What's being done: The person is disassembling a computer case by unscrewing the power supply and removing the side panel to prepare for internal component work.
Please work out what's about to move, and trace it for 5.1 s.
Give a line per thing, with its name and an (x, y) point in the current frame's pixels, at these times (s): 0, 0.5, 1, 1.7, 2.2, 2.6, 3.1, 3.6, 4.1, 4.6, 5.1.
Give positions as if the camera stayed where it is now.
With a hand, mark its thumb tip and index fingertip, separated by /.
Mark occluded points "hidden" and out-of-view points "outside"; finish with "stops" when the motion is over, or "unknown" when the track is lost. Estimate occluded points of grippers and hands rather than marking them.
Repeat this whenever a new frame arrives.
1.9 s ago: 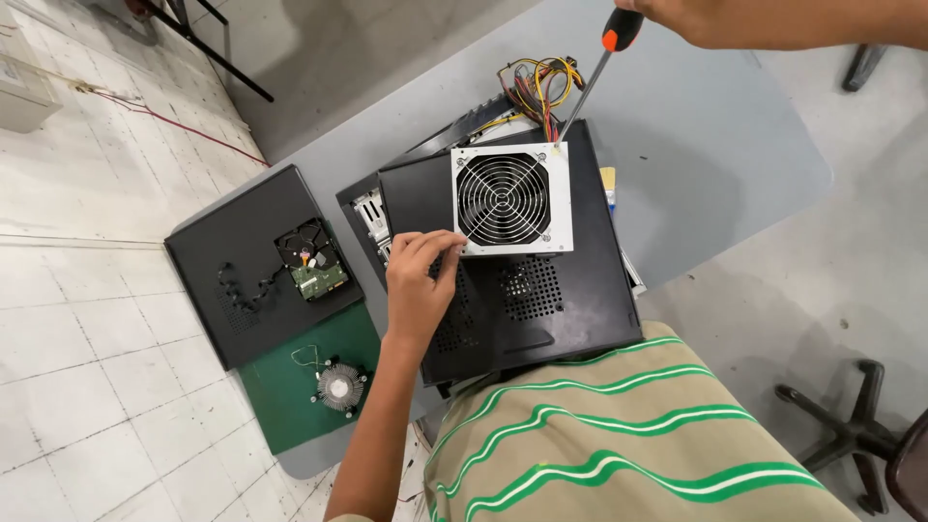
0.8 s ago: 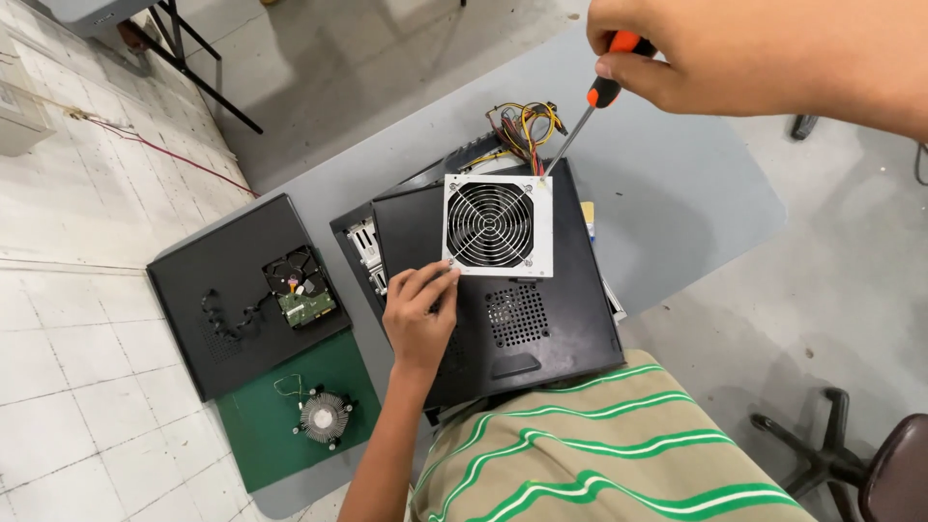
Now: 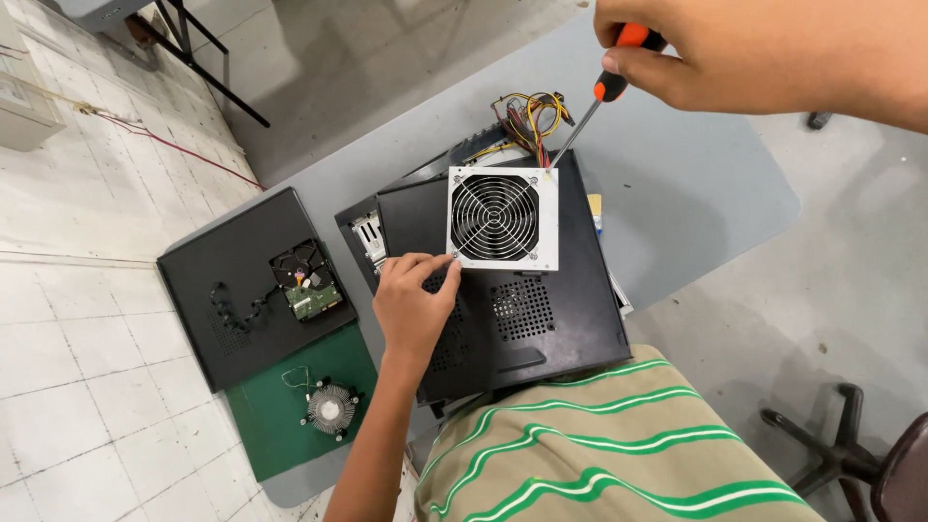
orange and black screwdriver: (597, 101) (598, 102) (597, 101) (532, 202) (499, 208) (499, 204) (500, 196) (438, 265) (437, 248) (435, 232) (443, 257)
left hand: (457, 263)/(452, 261) (453, 265)/(450, 259) (454, 265)/(453, 259) (453, 269)/(455, 245) (457, 272)/(465, 255) (460, 273)/(466, 257) (461, 273)/(465, 255) (459, 274)/(464, 257) (462, 288)/(425, 240) (464, 255)/(439, 215) (467, 253)/(429, 233)
right hand: (615, 60)/(639, 64) (645, 76)/(635, 54) (642, 76)/(630, 55) (573, 167)/(573, 146) (535, 197)/(540, 173) (537, 186)/(530, 163) (532, 171)/(532, 158) (489, 206)/(510, 229) (481, 244)/(474, 258) (546, 213)/(520, 246) (575, 197)/(546, 240)

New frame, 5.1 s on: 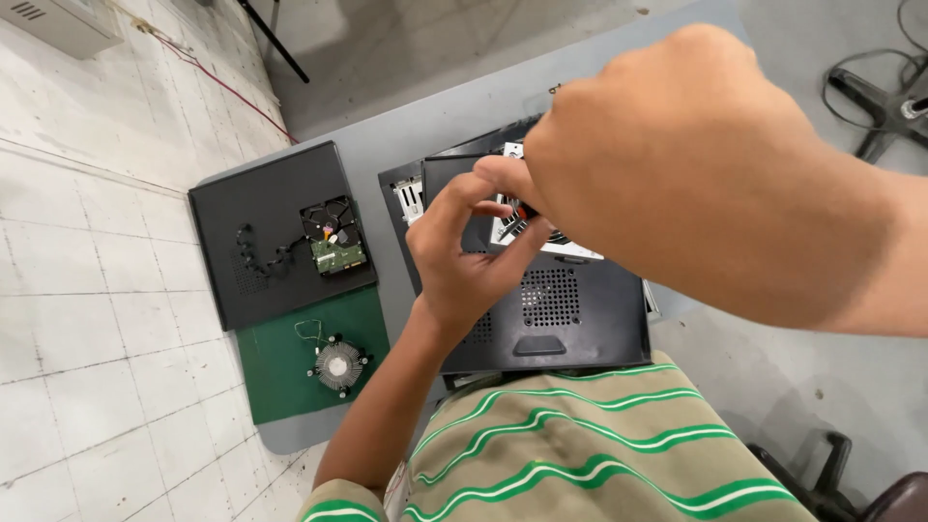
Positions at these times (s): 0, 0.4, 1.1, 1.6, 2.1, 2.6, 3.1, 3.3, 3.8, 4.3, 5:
orange and black screwdriver: (521, 212) (515, 179) (540, 186) (544, 214) (547, 242) (578, 208) (578, 204) (580, 200) (567, 207) stops
left hand: (541, 214)/(514, 183) (542, 210)/(502, 172) (485, 264)/(478, 240) (576, 325)/(576, 320) (509, 328)/(508, 327) (523, 141)/(525, 143) (523, 148)/(528, 146) (520, 148)/(525, 150) (519, 153)/(517, 156) (512, 154)/(517, 156) (515, 150)/(506, 149)
right hand: (672, 170)/(631, 210) (547, 195)/(602, 189) (564, 190)/(597, 178) (512, 216)/(557, 193) (599, 255)/(594, 230) (604, 198)/(702, 197) (603, 195)/(689, 195) (604, 191)/(682, 185) (582, 195)/(645, 188) (584, 188)/(642, 184) (575, 201)/(616, 169)

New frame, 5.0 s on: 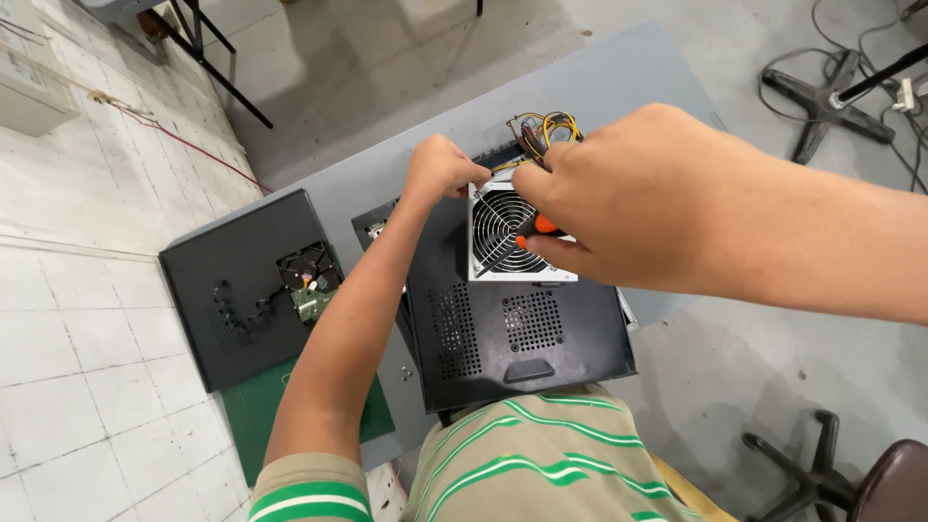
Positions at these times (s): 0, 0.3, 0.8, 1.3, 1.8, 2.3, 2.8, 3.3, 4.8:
orange and black screwdriver: (523, 241) (534, 235) (539, 137) (534, 126) (527, 128) (513, 124) (518, 117) (514, 103) (512, 103)
left hand: (478, 184)/(469, 184) (478, 183)/(482, 184) (479, 186)/(495, 175) (479, 185)/(494, 175) (478, 187)/(494, 185) (479, 185)/(492, 185) (481, 184)/(495, 183) (473, 172)/(479, 141) (534, 121)/(527, 90)
right hand: (534, 236)/(567, 202) (568, 240)/(567, 229) (573, 124)/(573, 125) (557, 117)/(568, 114) (546, 128)/(555, 114) (605, 70)/(545, 109) (561, 74)/(525, 106) (520, 44)/(533, 48) (515, 85)/(519, 72)

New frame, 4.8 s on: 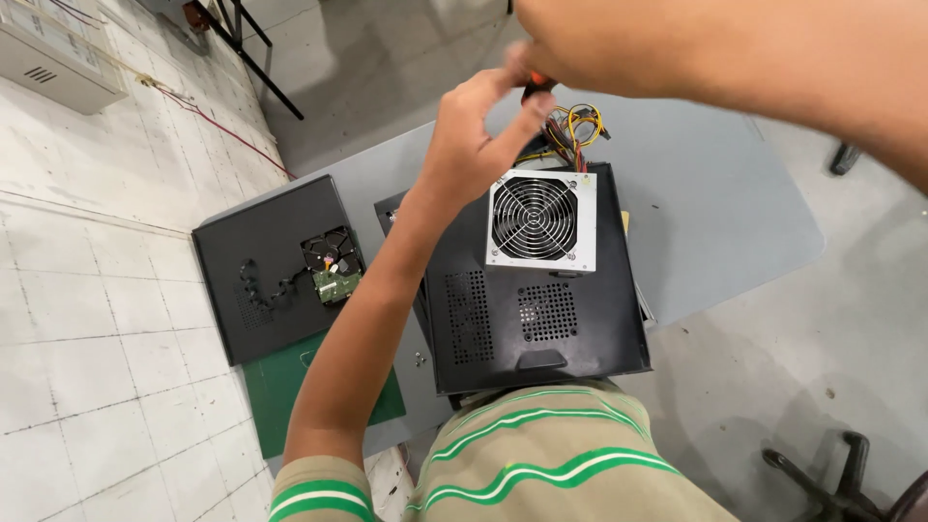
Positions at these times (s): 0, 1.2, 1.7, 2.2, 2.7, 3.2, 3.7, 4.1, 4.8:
orange and black screwdriver: (535, 90) (529, 83) (547, 77) (534, 79) (762, 2) (666, 225) (671, 215) stops
silver power supply with cables: (541, 220) (541, 220) (541, 220) (541, 220) (541, 220) (542, 220) (543, 223) (573, 216) (675, 169)
left hand: (555, 104)/(550, 75) (535, 85)/(537, 62) (560, 91)/(547, 65) (543, 93)/(540, 48) (557, 237)/(489, 150) (520, 275)/(572, 175) (523, 277)/(568, 183) (548, 277)/(610, 167) (463, 318)/(418, 320)
right hand: (538, 70)/(543, 58) (550, 51)/(506, 33) (549, 54)/(590, 35) (536, 62)/(564, 39) (904, 19)/(883, 47) (668, 270)/(680, 274) (659, 266)/(688, 262) (655, 214)/(635, 184) (735, 163)/(705, 139)

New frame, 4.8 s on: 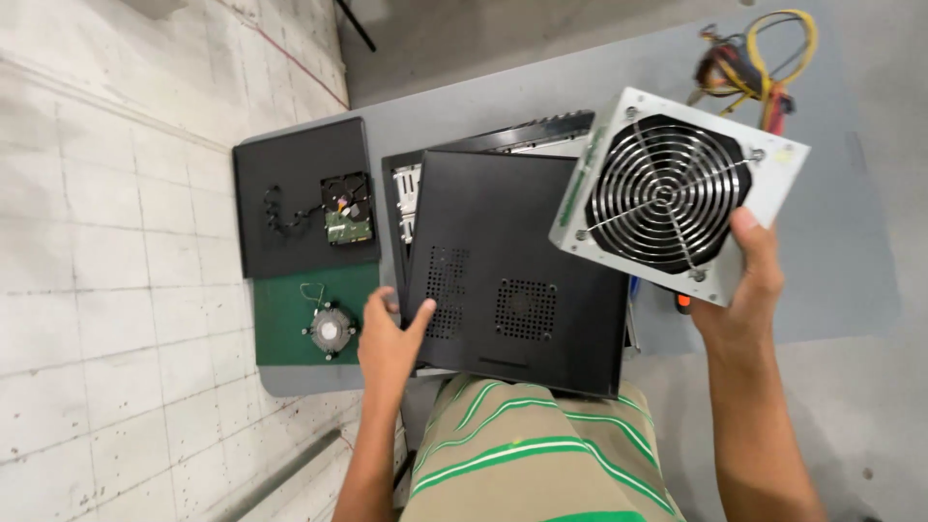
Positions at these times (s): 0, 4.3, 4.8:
black vented side panel: (515, 270) (661, 308) (661, 308)
left hand: (426, 297)/(390, 286) (737, 359)/(737, 345) (402, 392)/(421, 397)

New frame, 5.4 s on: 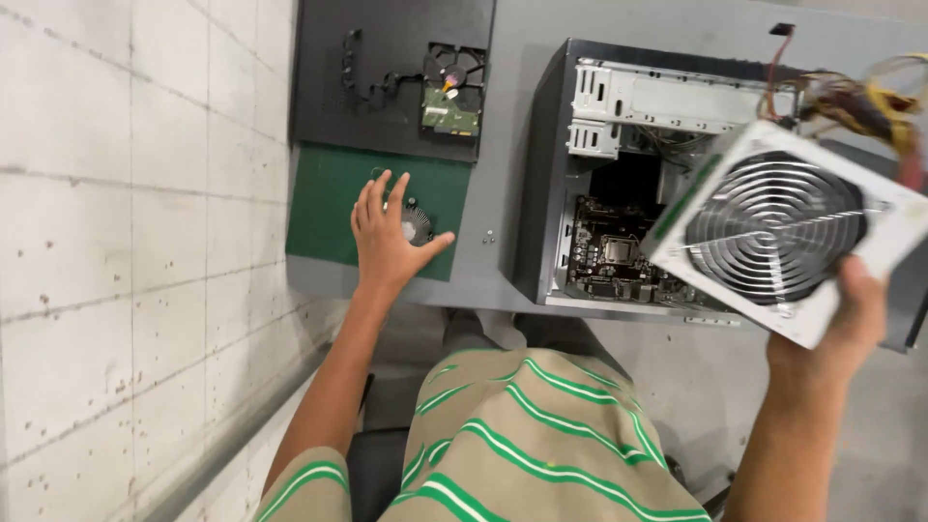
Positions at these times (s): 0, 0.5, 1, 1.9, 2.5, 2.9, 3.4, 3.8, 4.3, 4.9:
silver power supply with cables: (783, 232) (649, 246) (701, 261) (618, 235) (598, 243) (600, 243) (592, 234) (597, 216) (582, 234) (580, 236)
left hand: (452, 243)/(406, 179) (637, 284)/(611, 198) (654, 281)/(620, 187) (616, 244)/(606, 204) (594, 237)/(572, 212) (596, 225)/(571, 212) (578, 211)/(569, 176) (579, 211)/(566, 171) (582, 216)/(571, 171) (578, 222)/(555, 163)
right hand: (858, 260)/(883, 204) (659, 249)/(759, 182) (742, 279)/(798, 203) (641, 214)/(632, 193) (600, 220)/(597, 195) (605, 210)/(599, 190) (589, 201)/(588, 194) (610, 175)/(596, 179) (590, 197)/(583, 191) (570, 208)/(595, 183)

